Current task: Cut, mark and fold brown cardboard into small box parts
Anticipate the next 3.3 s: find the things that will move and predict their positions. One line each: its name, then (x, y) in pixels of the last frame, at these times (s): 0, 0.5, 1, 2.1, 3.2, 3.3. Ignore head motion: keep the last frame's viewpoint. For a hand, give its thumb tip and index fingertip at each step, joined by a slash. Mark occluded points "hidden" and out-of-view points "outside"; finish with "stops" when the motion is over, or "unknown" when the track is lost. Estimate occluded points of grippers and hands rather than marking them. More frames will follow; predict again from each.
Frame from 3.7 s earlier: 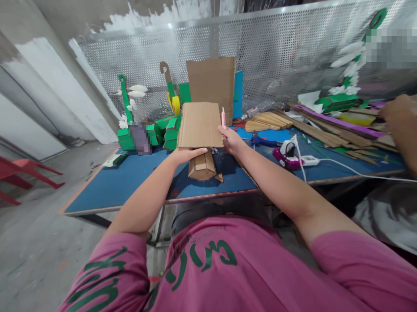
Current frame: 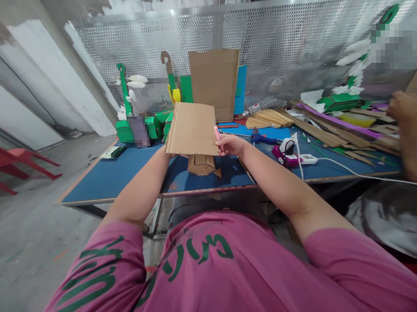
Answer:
flat brown cardboard sheet: (194, 129) (197, 133) (197, 141) (199, 143) stops
right hand: (216, 145)/(218, 143) (219, 146)/(220, 144) (219, 152)/(222, 151) (218, 152)/(222, 152) (221, 143)/(221, 143) (220, 145)/(221, 145)

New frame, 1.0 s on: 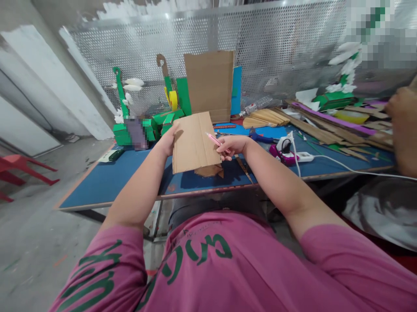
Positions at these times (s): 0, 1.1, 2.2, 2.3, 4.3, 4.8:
pink pen: (214, 140) (214, 141) (218, 132) (218, 135) (212, 141) (215, 142)
left hand: (181, 124)/(188, 133) (188, 134)/(189, 138) (178, 126)/(178, 137) (177, 124)/(180, 136) (191, 141)/(185, 146) (193, 144)/(184, 145)
right hand: (217, 152)/(220, 151) (216, 152)/(220, 153) (219, 144)/(219, 144) (218, 146)/(219, 146) (215, 152)/(220, 155) (215, 151)/(221, 155)

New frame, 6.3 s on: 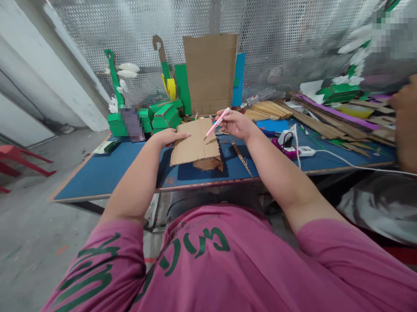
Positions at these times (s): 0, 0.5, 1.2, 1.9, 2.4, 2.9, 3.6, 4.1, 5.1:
flat brown cardboard sheet: (195, 141) (195, 141) (195, 138) (195, 127) (193, 135) (195, 137) (197, 138) (196, 139) (193, 141)
pink pen: (217, 123) (222, 119) (227, 118) stops
left hand: (191, 136)/(180, 138) (190, 136)/(180, 138) (190, 132)/(185, 130) (188, 122)/(183, 109) (187, 125)/(186, 122) (189, 129)/(187, 129) (192, 131)/(190, 132) (191, 132)/(190, 134) (191, 133)/(188, 136)
right hand: (221, 118)/(220, 113) (225, 112)/(222, 110) (229, 111)/(225, 110) stops

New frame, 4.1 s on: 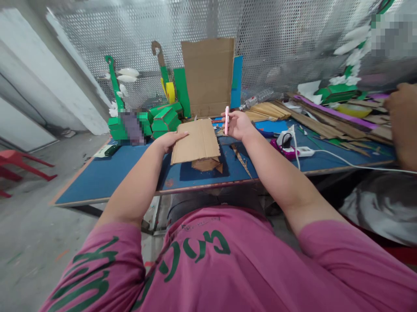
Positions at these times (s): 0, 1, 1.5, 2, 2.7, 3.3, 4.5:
pink pen: (227, 120) (227, 121) (226, 121) (227, 120) (227, 121) (218, 127) (218, 129)
right hand: (228, 114)/(225, 113) (227, 114)/(224, 113) (227, 114)/(224, 113) (227, 114)/(224, 113) (227, 115)/(224, 114) (218, 121)/(216, 121) (217, 123)/(215, 123)

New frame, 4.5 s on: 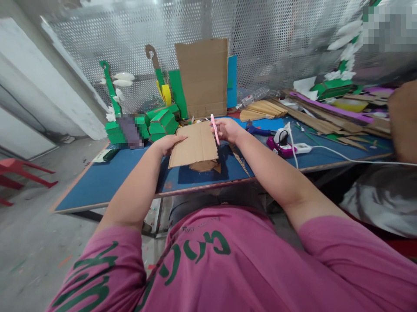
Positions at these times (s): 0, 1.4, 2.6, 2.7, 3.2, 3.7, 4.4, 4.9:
pink pen: (214, 129) (214, 133) (214, 134) (214, 134) (214, 134) (215, 133) (214, 132) (204, 123)
right hand: (213, 124)/(211, 124) (209, 132)/(211, 132) (210, 133)/(211, 133) (210, 133)/(211, 134) (209, 133)/(210, 133) (210, 133)/(209, 133) (210, 139)/(210, 137) (200, 113)/(203, 124)

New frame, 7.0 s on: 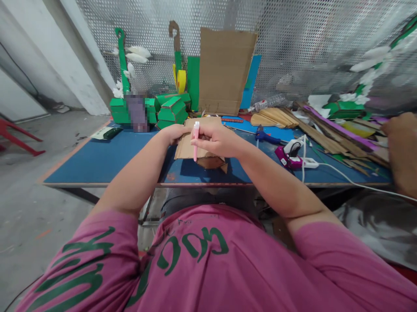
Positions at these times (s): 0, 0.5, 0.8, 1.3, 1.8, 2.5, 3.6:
flat brown cardboard sheet: hidden (200, 143) (200, 144) (200, 144) (200, 144) (201, 144) (189, 104)
pink pen: (195, 141) (196, 134) (196, 134) (196, 133) (196, 131) (199, 128) (227, 137)
right hand: (192, 142)/(195, 143) (189, 130)/(195, 135) (188, 128)/(196, 133) (188, 126)/(195, 131) (187, 124)/(195, 129) (193, 117)/(200, 125) (218, 131)/(223, 133)

